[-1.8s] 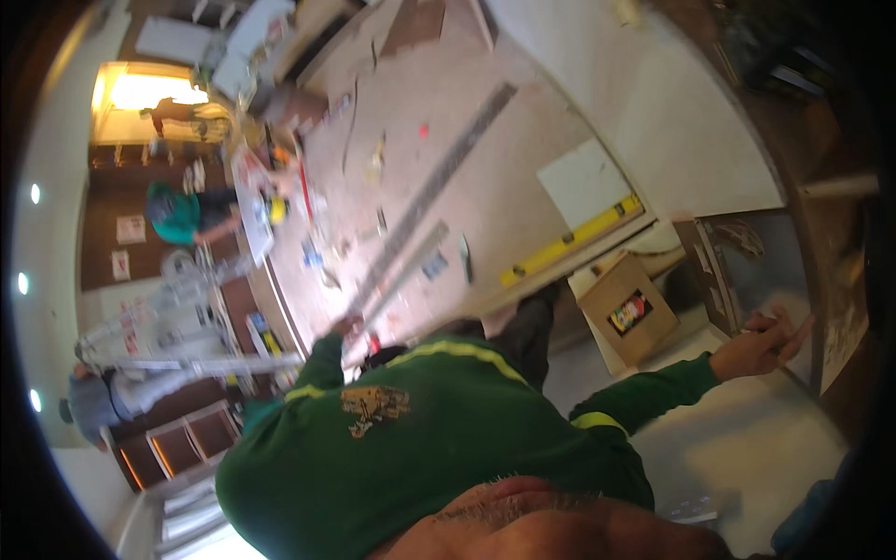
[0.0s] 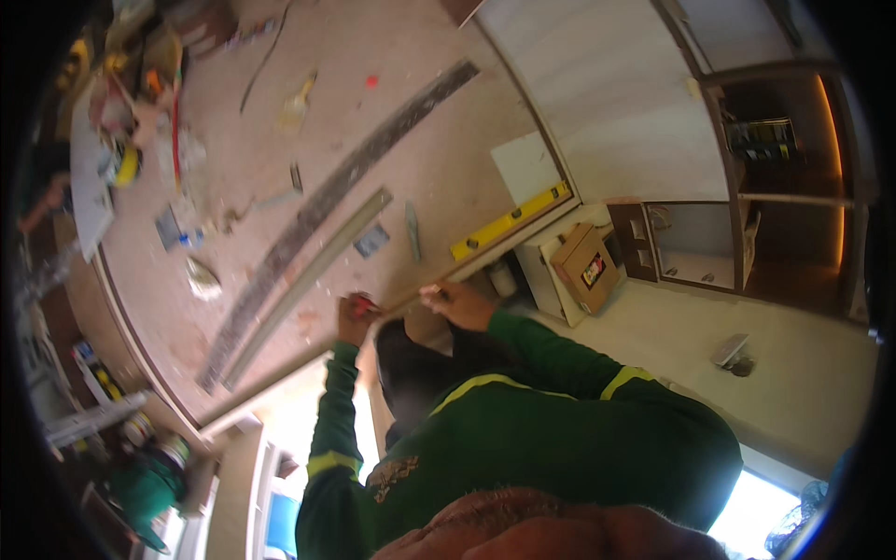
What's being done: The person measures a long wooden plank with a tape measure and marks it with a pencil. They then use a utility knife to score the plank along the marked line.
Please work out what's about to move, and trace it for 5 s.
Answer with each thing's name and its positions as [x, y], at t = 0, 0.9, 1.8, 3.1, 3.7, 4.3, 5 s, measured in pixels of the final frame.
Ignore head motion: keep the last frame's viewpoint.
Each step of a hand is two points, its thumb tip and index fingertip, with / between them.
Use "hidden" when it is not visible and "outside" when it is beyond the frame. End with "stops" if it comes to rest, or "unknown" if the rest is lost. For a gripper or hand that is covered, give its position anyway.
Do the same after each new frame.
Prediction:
red tape measure with yellow blade: [364, 304] [593, 235] hidden hidden hidden hidden hidden
short pencil: [442, 294] [709, 181] [755, 210] hidden hidden hidden hidden
left hand: [371, 307]/[365, 297] [505, 247]/[493, 240] unknown
right hand: [432, 296]/[433, 292] [701, 182]/[696, 184] [742, 198]/[746, 197] [723, 198]/[726, 200] stops

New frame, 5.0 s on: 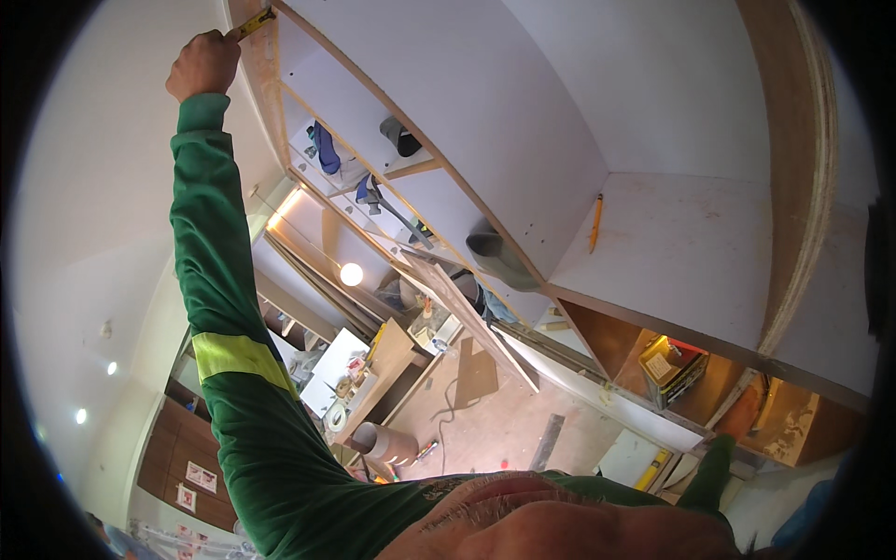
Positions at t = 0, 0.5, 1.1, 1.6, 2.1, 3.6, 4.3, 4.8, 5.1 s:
red tape measure with yellow blade: [234, 36] [304, 236] [400, 393] outside outside outside outside outside outside
left hand: [233, 29]/[219, 45] [227, 28]/[208, 41] [392, 400]/[388, 394] outside outside outside outside outside outside
right hand: [740, 397]/[745, 391] [738, 400]/[751, 387] [759, 403]/[771, 385] [747, 367]/[758, 353] [712, 387]/[721, 375] outside outside stops

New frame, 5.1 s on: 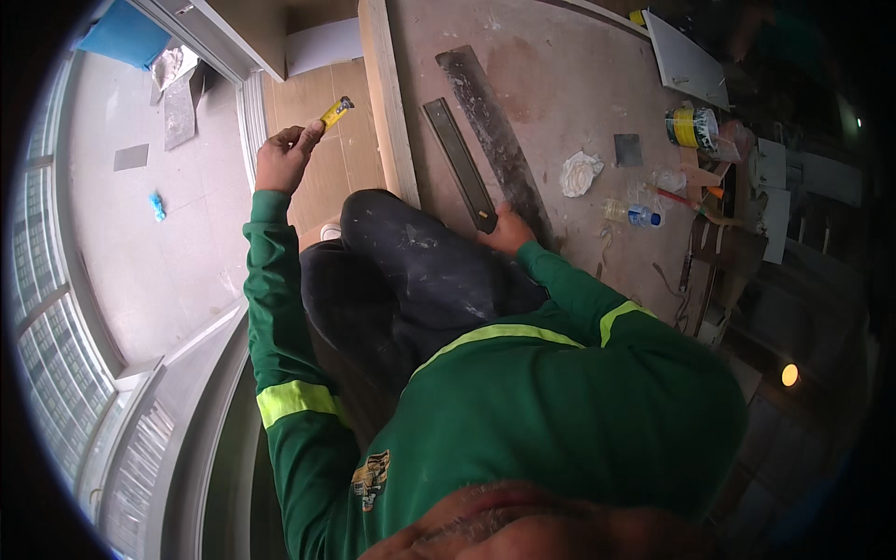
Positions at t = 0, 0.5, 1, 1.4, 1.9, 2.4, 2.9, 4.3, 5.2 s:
red tape measure with yellow blade: [326, 120] [405, 153] [440, 70] [441, 62] [428, 63] stops
short pencil: [484, 216] [503, 178] [494, 76] [477, 45] stops
left hand: [316, 125]/[311, 142] [398, 151]/[374, 156] [439, 66]/[421, 75] [440, 63]/[419, 68] [414, 67]/[402, 64] stops
right hand: [479, 235]/[502, 210] [490, 193]/[501, 181] [482, 77]/[486, 78] [457, 52]/[461, 56] stops

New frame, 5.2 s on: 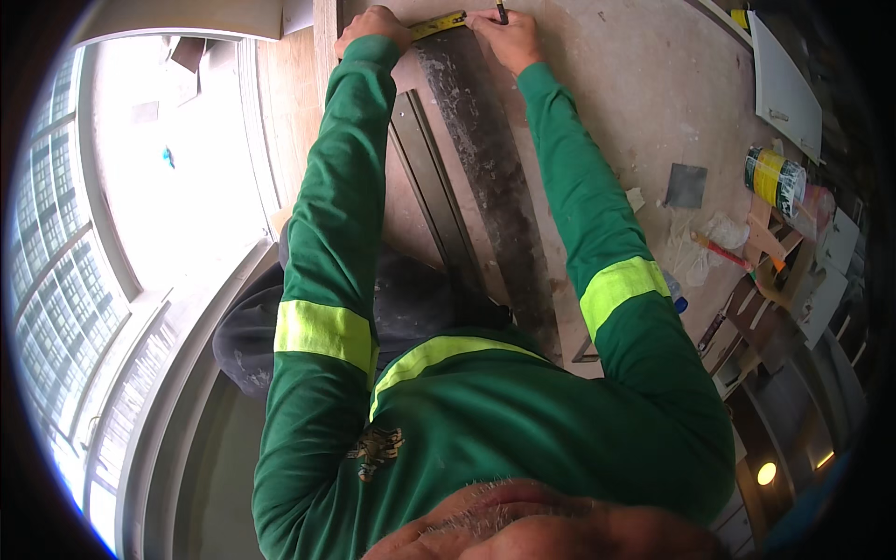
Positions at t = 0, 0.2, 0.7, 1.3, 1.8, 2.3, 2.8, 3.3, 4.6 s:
red tape measure with yellow blade: [421, 29] [421, 31] [473, 80] [552, 160] [572, 140] [579, 142] [587, 170] stops
short pencil: [501, 13] [499, 12] [556, 39] [570, 113] [599, 112] [616, 117] [489, 238] [492, 235] [561, 241]
left hand: [396, 31]/[392, 24] [397, 33]/[388, 25] [463, 79]/[453, 77] [494, 191]/[489, 164] [277, 417]/[277, 391] outside [263, 384]/[247, 335] [312, 339]/[287, 305] [382, 188]/[371, 122]
right hand: [468, 19]/[469, 17] [467, 20]/[469, 18] [529, 36]/[514, 48] [558, 117]/[566, 121] [587, 113]/[593, 122] [593, 114]/[607, 126] [479, 251]/[501, 227] [473, 256]/[499, 234] [528, 261]/[568, 238]

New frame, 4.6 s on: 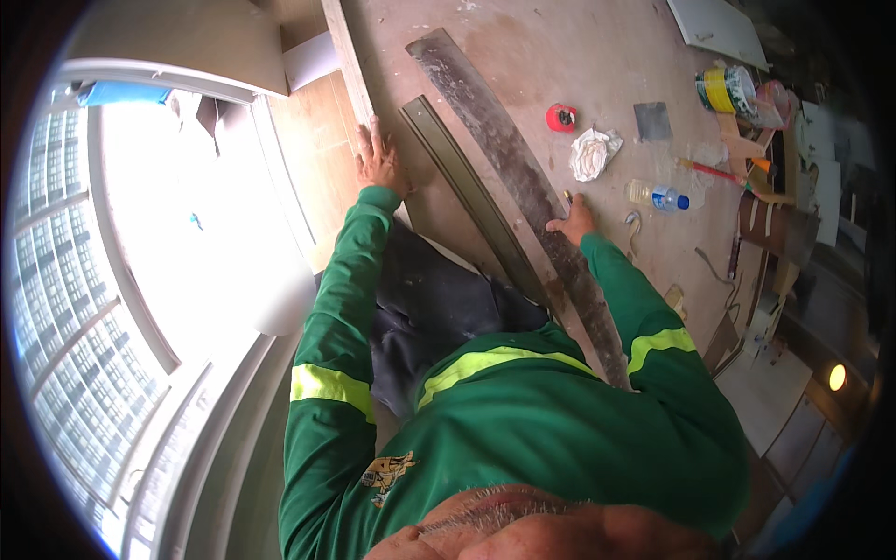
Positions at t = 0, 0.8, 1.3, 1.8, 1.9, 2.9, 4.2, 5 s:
short pencil: [568, 199] [557, 311] [543, 383] [464, 440] [443, 448] [479, 490] hidden hidden
left hand: [410, 185]/[389, 132] [314, 303]/[304, 271] [398, 283]/[390, 251] [408, 254]/[407, 227] [407, 245]/[408, 218] [476, 366]/[475, 344] [526, 483]/[530, 458] [496, 491]/[502, 470]
right hand: [547, 224]/[574, 196] [497, 354]/[495, 352] [529, 391]/[527, 396] [451, 437]/[446, 444] [428, 438]/[422, 446] [473, 488]/[466, 486] [469, 493]/[477, 482] [462, 477]/[468, 466]

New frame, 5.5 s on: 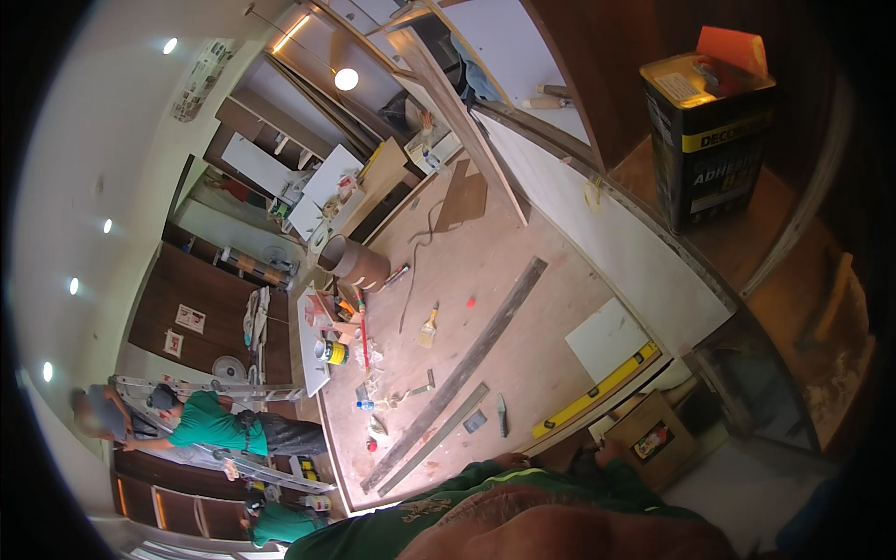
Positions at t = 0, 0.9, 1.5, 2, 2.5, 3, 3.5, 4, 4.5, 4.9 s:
red tape measure with yellow blade: [371, 444] [371, 444] [371, 444] [371, 444] [371, 444] [374, 439] [373, 461] [375, 473] [372, 485] [374, 486]
short pencil: hidden [627, 405] [517, 420] [440, 421] [385, 454] [372, 434] [367, 459] [370, 470] [360, 470] [362, 474]
left hand: [530, 466]/[528, 458] [480, 479]/[479, 472] [443, 532]/[451, 532] [426, 550]/[434, 549] outside/[458, 559] [394, 559]/[398, 559] [366, 506]/[368, 508] [371, 473]/[372, 476] [368, 488]/[372, 491] [372, 492]/[374, 494]
right hand: [596, 453]/[600, 445] [621, 420]/[631, 419] [532, 449]/[541, 445] [444, 429]/[451, 427] [388, 462]/[388, 449] [375, 441]/[366, 424] [376, 466]/[368, 456] [374, 472]/[375, 473] [361, 473]/[363, 471] [365, 477]/[365, 474]

